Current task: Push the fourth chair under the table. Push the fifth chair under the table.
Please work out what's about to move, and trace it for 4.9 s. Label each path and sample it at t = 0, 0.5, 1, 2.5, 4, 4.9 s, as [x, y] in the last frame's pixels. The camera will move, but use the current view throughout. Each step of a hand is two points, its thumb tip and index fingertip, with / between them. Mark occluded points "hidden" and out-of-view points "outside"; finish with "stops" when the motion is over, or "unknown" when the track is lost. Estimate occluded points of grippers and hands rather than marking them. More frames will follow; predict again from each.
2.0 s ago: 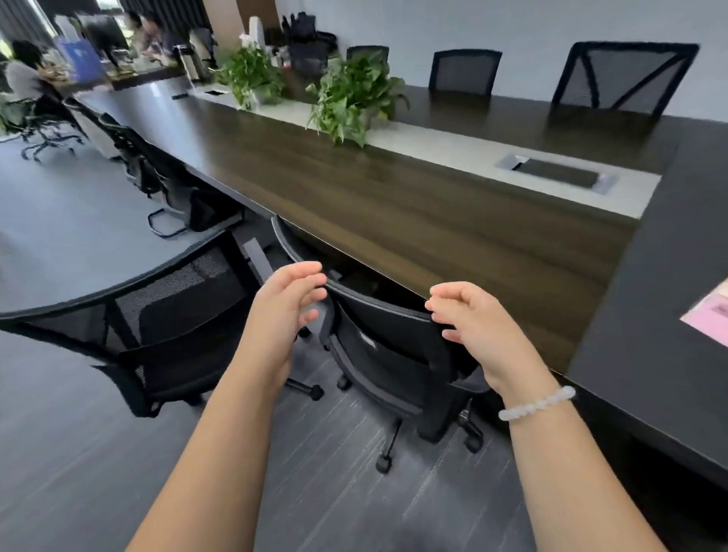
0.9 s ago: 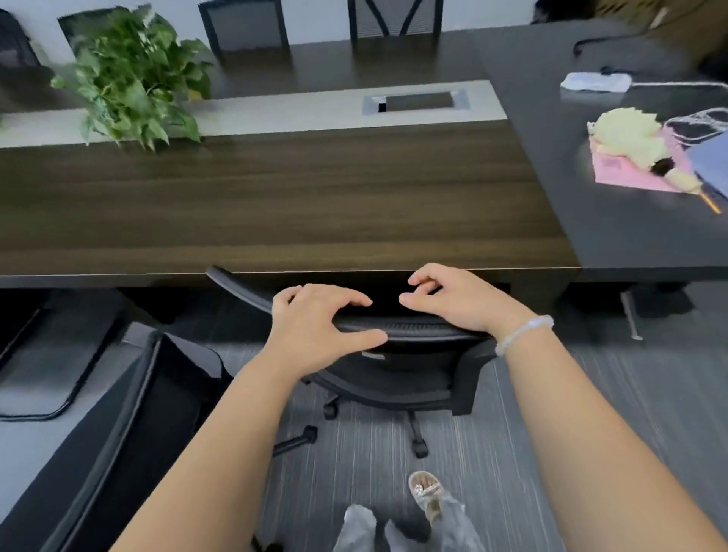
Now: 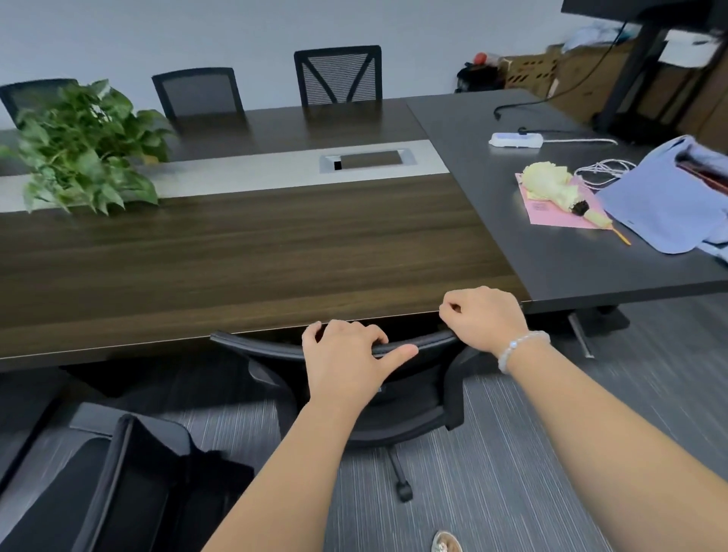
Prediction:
black mesh wheeled office chair: [381, 393] [374, 392] [359, 381] stops
black slat-back wheeled office chair: [119, 489] [119, 489] [119, 489] outside outside outside
left hand: [417, 343]/[385, 343] [400, 328]/[389, 327] [131, 425]/[156, 410] outside outside outside
right hand: [449, 301]/[460, 319] [449, 307]/[436, 309] [293, 345]/[282, 327] outside outside outside

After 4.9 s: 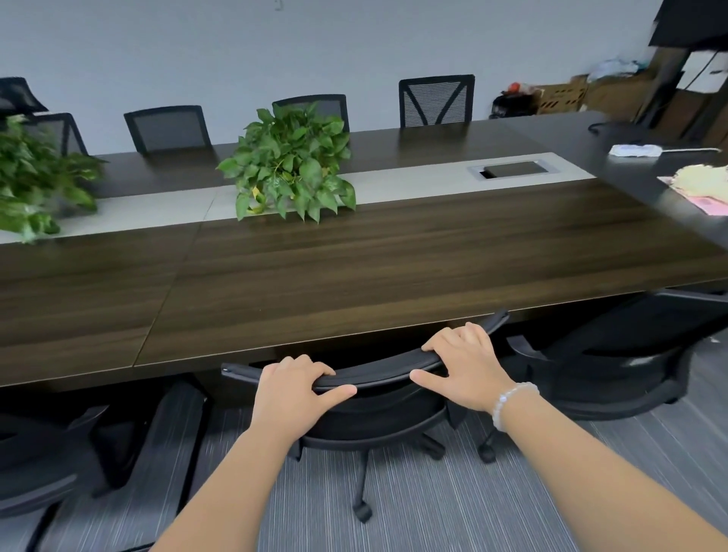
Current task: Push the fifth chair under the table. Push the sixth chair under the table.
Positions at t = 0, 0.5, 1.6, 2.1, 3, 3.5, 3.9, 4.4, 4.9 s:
black slat-back wheeled office chair: [370, 407] [340, 425] [354, 381] [354, 381] [354, 381] hidden hidden hidden hidden
left hand: [358, 389]/[337, 370] [308, 393]/[301, 375] [221, 391]/[230, 364] outside outside outside outside outside outside
right hand: [413, 371]/[419, 347] [372, 377]/[388, 356] [348, 326]/[333, 313] [177, 356]/[164, 347] outside outside outside outside outside

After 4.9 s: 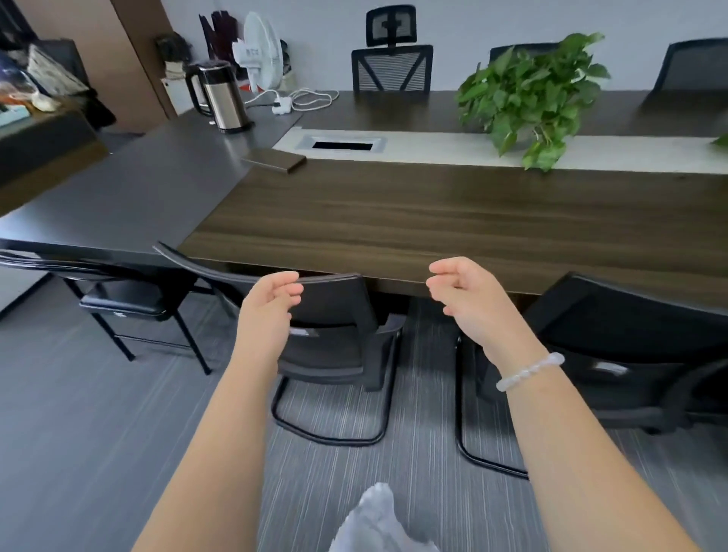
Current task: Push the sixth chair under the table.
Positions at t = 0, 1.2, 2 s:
left hand: [287, 294]/[301, 275] [231, 275]/[242, 266] [251, 269]/[262, 262]
right hand: [434, 280]/[426, 267] [267, 283]/[293, 275] [288, 279]/[308, 277]

